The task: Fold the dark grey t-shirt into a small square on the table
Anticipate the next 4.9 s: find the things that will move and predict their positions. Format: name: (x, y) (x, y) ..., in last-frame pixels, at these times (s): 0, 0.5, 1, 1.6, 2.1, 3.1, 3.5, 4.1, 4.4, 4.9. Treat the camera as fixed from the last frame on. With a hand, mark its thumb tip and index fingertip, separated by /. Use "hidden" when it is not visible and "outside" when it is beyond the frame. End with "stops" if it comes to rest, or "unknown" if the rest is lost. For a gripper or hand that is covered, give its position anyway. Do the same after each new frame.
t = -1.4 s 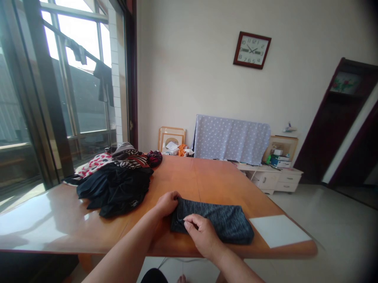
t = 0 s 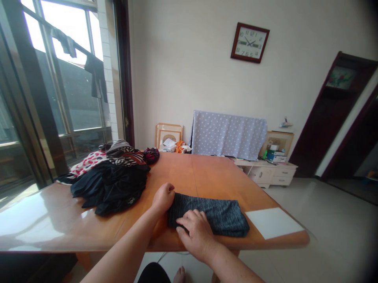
left hand: (172, 192)/(175, 189) (191, 207)/(189, 196) (193, 210)/(187, 197) (238, 233)/(238, 226) (233, 215)/(232, 218) (225, 208)/(227, 211) (222, 222)/(217, 206) (200, 207)/(192, 195) (201, 212)/(191, 196) (201, 212)/(191, 196)
right hand: (180, 228)/(177, 224) (214, 204)/(211, 198) (234, 204)/(231, 199) (258, 219)/(254, 219) (255, 226)/(252, 225) (252, 212)/(251, 220) (240, 205)/(240, 206) (224, 207)/(228, 198) (225, 212)/(230, 201) (233, 211)/(232, 202)

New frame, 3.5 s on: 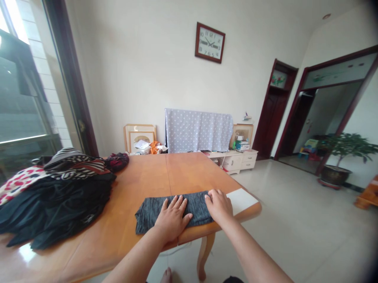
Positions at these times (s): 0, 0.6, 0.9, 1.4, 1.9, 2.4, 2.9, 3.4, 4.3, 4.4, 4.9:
dark grey t-shirt: (178, 211) (181, 212) (181, 212) (181, 211) (180, 211) (177, 211) (176, 212) (177, 211) (176, 211) (176, 211) (165, 215)
left hand: (192, 216)/(188, 201) (171, 206)/(164, 196) (172, 211)/(163, 198) (172, 211)/(163, 198) (174, 210)/(168, 197) (186, 218)/(189, 210) (185, 219)/(188, 211) (186, 219)/(189, 210) (185, 220)/(190, 209) (185, 220)/(189, 209) (148, 223)/(155, 219)
right hand: (208, 195)/(209, 196) (195, 201)/(199, 192) (196, 205)/(201, 194) (203, 202)/(203, 194) (209, 199)/(213, 203) (204, 203)/(205, 200) unknown

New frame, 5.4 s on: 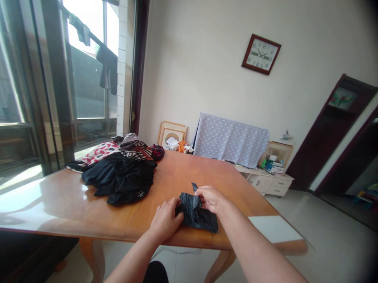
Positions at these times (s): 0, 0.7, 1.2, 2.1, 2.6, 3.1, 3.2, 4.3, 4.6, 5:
dark grey t-shirt: (196, 213) (195, 213) (197, 210) (219, 210) (220, 211) (217, 210) (219, 211) stops
left hand: (179, 215)/(181, 203) (176, 203)/(178, 204) (185, 209)/(178, 209) (197, 193)/(197, 193) (203, 196)/(204, 198) (205, 188)/(204, 190) (206, 188)/(204, 189) (219, 207)/(215, 197) stops
right hand: (197, 196)/(197, 193) (198, 188)/(197, 190) (202, 203)/(199, 196) (229, 212)/(235, 214) (233, 204)/(231, 208) (230, 206)/(229, 201) (233, 205)/(230, 201) (229, 194)/(226, 193) (222, 193)/(220, 197) (221, 194)/(220, 195)

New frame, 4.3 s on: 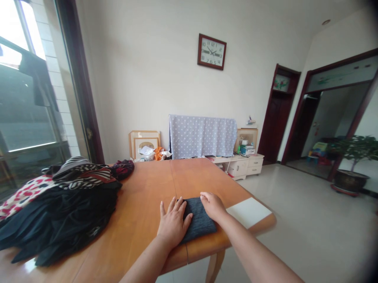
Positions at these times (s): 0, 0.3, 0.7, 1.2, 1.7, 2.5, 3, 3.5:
left hand: (191, 215)/(188, 204) (191, 215)/(189, 210) (191, 214)/(187, 208) (185, 212)/(183, 204) (176, 214)/(177, 218) (184, 215)/(181, 221) (183, 217)/(178, 223) (175, 216)/(174, 216)
right hand: (202, 196)/(200, 195) (195, 196)/(195, 201) (195, 197)/(194, 199) (191, 207)/(189, 201) stops

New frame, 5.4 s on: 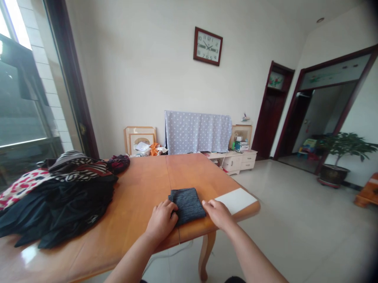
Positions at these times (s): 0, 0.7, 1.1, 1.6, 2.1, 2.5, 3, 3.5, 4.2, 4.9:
dark grey t-shirt: (187, 206) (186, 206) (185, 207) (183, 206) (187, 203) (191, 205) (185, 205) (184, 209) (183, 211) (182, 213)
left hand: (173, 215)/(178, 213) (171, 214)/(177, 211) (162, 214)/(166, 212) (164, 224)/(172, 213) (178, 208)/(181, 201) (184, 199)/(184, 198) (177, 200)/(176, 197) (179, 200)/(179, 195) (180, 196)/(181, 195) (183, 198)/(183, 193)

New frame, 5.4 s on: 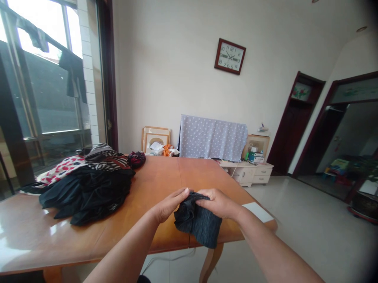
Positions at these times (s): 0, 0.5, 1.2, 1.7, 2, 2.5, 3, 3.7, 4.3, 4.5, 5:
dark grey t-shirt: (198, 220) (201, 218) (199, 211) (194, 208) stops
left hand: (188, 192)/(195, 194) (195, 206)/(194, 201) (190, 199)/(188, 199) (181, 198)/(178, 197) (179, 198)/(176, 199) (183, 219)/(188, 211) (184, 210)/(186, 211) (184, 214)/(185, 210) (181, 212)/(184, 209) (180, 208)/(184, 208) (179, 218)/(183, 209)
right hand: (197, 202)/(193, 203) (200, 201)/(199, 202) (207, 220)/(207, 206) (211, 223)/(208, 207) (211, 222)/(210, 210) (208, 221)/(209, 212) (203, 217)/(202, 212) (206, 216)/(204, 207) (210, 220)/(206, 215) (209, 220)/(206, 214) (209, 223)/(209, 213)

